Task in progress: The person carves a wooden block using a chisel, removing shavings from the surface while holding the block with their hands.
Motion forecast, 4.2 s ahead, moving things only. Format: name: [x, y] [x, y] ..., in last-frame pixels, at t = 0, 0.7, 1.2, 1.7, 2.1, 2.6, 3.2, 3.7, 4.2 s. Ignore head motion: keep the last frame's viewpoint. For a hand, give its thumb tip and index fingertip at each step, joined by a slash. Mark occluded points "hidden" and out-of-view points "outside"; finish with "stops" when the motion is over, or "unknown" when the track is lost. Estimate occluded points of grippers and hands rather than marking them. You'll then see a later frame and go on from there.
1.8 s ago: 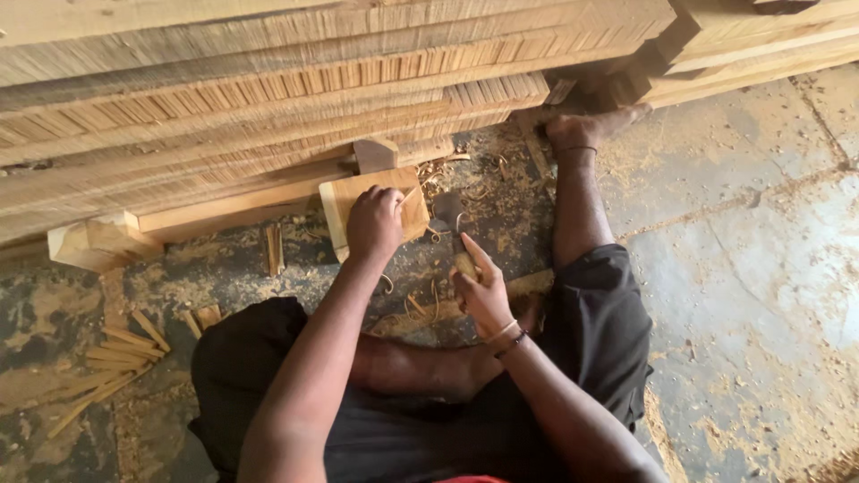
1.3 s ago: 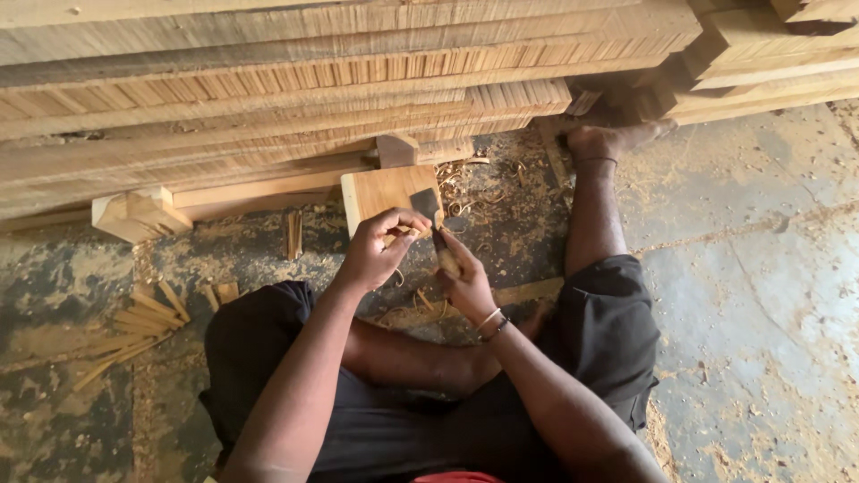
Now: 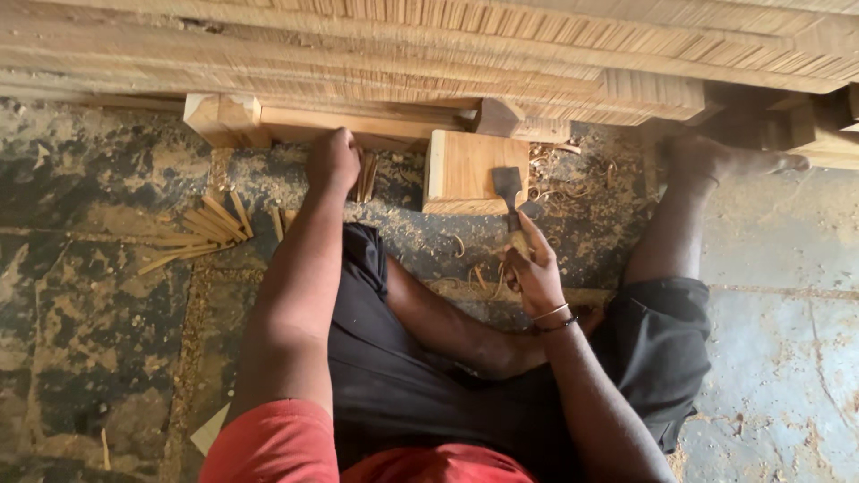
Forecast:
wide chisel with wooden handle: [514, 219] [498, 220] [523, 203] [527, 206] [539, 219] [552, 214] stops
thin wooden peg: [242, 213] [216, 201] [321, 160] [440, 155] [508, 181] [507, 162] [505, 170] stops
left hand: [354, 147]/[353, 146] [228, 211]/[224, 208] [322, 159]/[312, 145] [438, 156]/[424, 122] [516, 188]/[513, 167] [509, 157]/[499, 139] [508, 165]/[504, 142] [507, 197]/[510, 187] [501, 195]/[500, 186]
right hand: [510, 250]/[520, 216] [492, 251]/[505, 216] [520, 236]/[531, 198] [525, 241]/[533, 203] [529, 248]/[543, 215] [540, 243]/[556, 213] stops

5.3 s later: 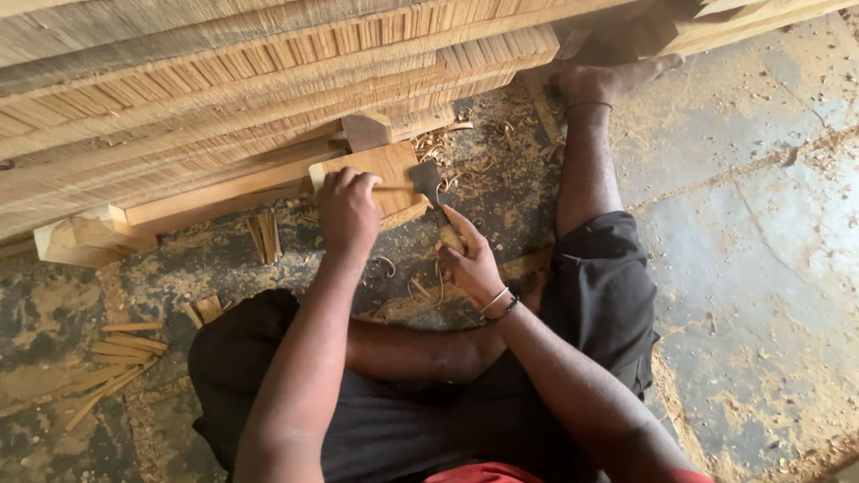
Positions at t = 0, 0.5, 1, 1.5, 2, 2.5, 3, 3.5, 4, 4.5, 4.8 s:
wide chisel with wooden handle: [440, 213] [441, 213] [434, 219] [430, 219] [400, 247] [398, 241] [416, 245] [418, 242] stops
thin wooden peg: [387, 188] [385, 198] [376, 173] [373, 171] [362, 175] [362, 175] [359, 170] [360, 175] [354, 180] [357, 174] [356, 171]
left hand: [370, 174]/[372, 178] [384, 189]/[380, 180] [387, 198]/[381, 191] [388, 197]/[381, 186] [449, 249]/[446, 250] [447, 231]/[443, 238] [385, 191]/[390, 185] [374, 199]/[373, 192] [373, 201]/[368, 197] [377, 197]/[372, 191] [378, 197]/[371, 183]
right hand: [439, 249]/[446, 208] [441, 248]/[447, 207] [433, 252]/[440, 211] [432, 256]/[436, 212] [410, 296]/[411, 284] [407, 287]/[402, 273] [419, 287]/[424, 241] [422, 283]/[425, 238] [421, 279]/[427, 235] stops

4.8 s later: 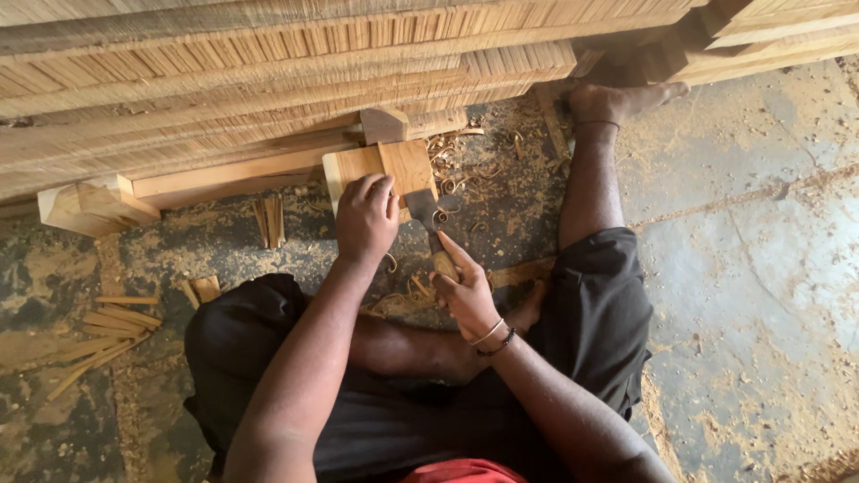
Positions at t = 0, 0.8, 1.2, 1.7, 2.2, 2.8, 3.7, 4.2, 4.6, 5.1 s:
wide chisel with wooden handle: [434, 239] [407, 241] [402, 225] [399, 212] [395, 189] [435, 233] [440, 228] [435, 231] [431, 245] [409, 234]
left hand: [395, 195]/[390, 181] [456, 242]/[451, 244] [449, 218]/[443, 221] [449, 208]/[440, 214] [437, 165]/[440, 159] [442, 185]/[446, 187] [397, 197]/[390, 180] [401, 194]/[394, 185] [433, 210]/[424, 200] [455, 235]/[444, 238]
right hand: [430, 278]/[440, 233] [417, 294]/[416, 280] [411, 272]/[408, 260] [412, 256]/[410, 246] [402, 221]/[401, 214] [426, 264]/[436, 231] [433, 263]/[448, 221] [428, 265]/[441, 223] [429, 281]/[435, 237] [412, 278]/[415, 271]

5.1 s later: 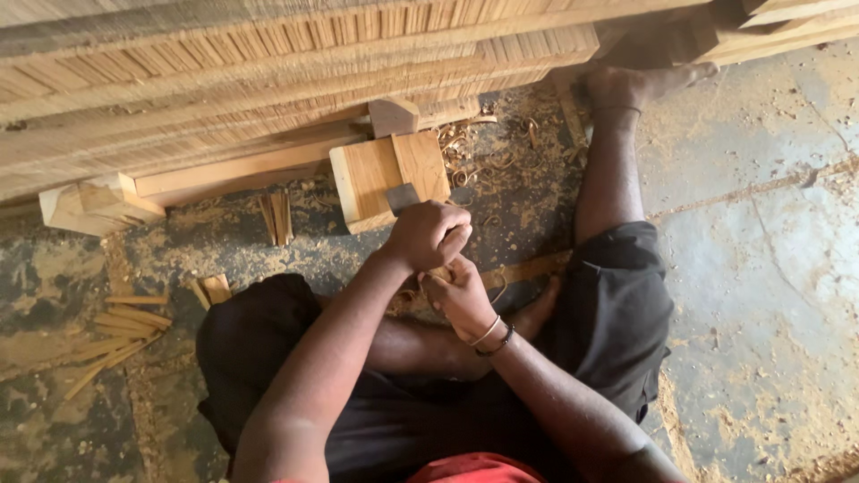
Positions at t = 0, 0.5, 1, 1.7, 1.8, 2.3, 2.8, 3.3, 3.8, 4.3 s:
wide chisel with wooden handle: [417, 229] [409, 196] [400, 178] [464, 166] [465, 183] [475, 213] [441, 224] stops
thin wooden peg: [399, 160] [399, 160] [399, 160] [399, 160] [399, 160] [411, 184] [372, 168] [371, 146] [398, 176] [394, 165]
left hand: [466, 231]/[454, 234] [456, 196]/[445, 202] [449, 177]/[441, 184] [347, 166]/[354, 173] [365, 158]/[366, 157] [402, 176]/[397, 176] [371, 176]/[361, 182] [383, 160]/[376, 151] [398, 203]/[389, 191] [400, 190]/[389, 185]
right hand: [420, 276]/[423, 268] [410, 242]/[409, 228] [403, 225]/[404, 213] [446, 206]/[469, 164] [451, 209]/[471, 169] [465, 245]/[483, 208] [436, 254]/[447, 214] stops

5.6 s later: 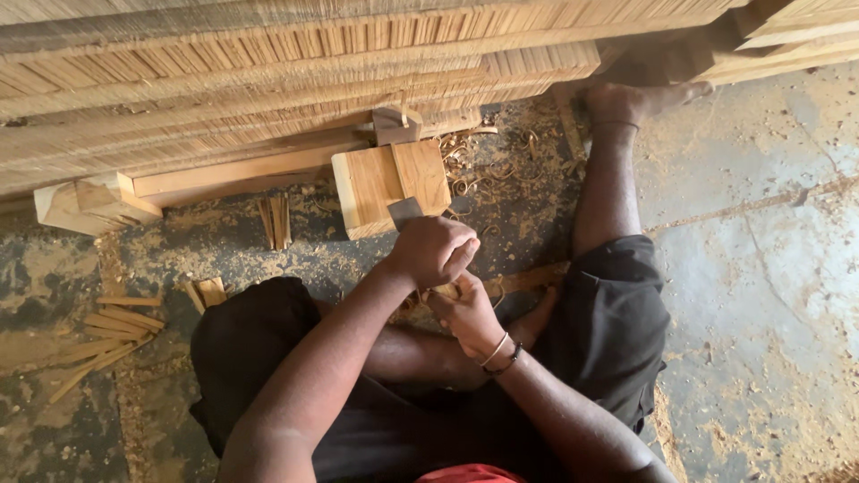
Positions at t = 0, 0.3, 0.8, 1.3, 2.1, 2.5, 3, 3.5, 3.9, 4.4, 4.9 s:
wide chisel with wooden handle: [421, 243] [419, 235] [411, 207] [407, 191] [472, 218] [458, 223] [452, 227] [443, 233] [442, 245] [419, 238] [412, 211]
thin wooden peg: [399, 170] [399, 170] [399, 170] [411, 173] [429, 177] [408, 167] [403, 168] [395, 170] stops
left hand: [474, 246]/[466, 250] [472, 233]/[467, 238] [460, 196]/[459, 198] [407, 147]/[416, 173] [407, 186]/[412, 184] [408, 190]/[409, 187] [395, 194]/[401, 186] [403, 196]/[400, 189] [460, 226]/[459, 218] [466, 234]/[462, 235] [459, 198]/[449, 213]
right hand: [425, 294]/[425, 283] [423, 288]/[422, 270] [410, 256]/[409, 236] [405, 232]/[415, 188] [465, 251]/[478, 212] [456, 258]/[462, 219] [450, 260]/[458, 219] [439, 265]/[448, 221] [439, 281]/[439, 250] [424, 285]/[424, 276] [417, 257]/[414, 247]

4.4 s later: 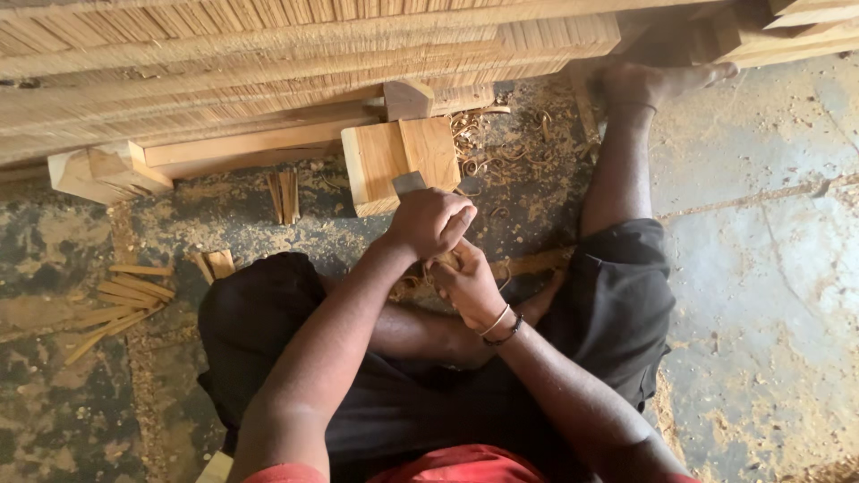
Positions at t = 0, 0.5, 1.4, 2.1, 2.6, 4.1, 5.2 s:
wide chisel with wooden handle: [425, 216] [419, 189] [412, 149] [445, 201] [449, 208] [418, 173] [412, 156]
left hand: [473, 214]/[469, 215] [468, 177]/[456, 192] [370, 145]/[375, 145] [407, 172]/[403, 159] [403, 171]/[397, 156] [453, 155]/[445, 176] [391, 123]/[405, 134]
right hand: [429, 264]/[429, 255] [422, 236]/[420, 226] [421, 179]/[416, 143] [448, 237]/[454, 197] [449, 238]/[455, 198] [415, 212]/[415, 196] [422, 197]/[425, 157]

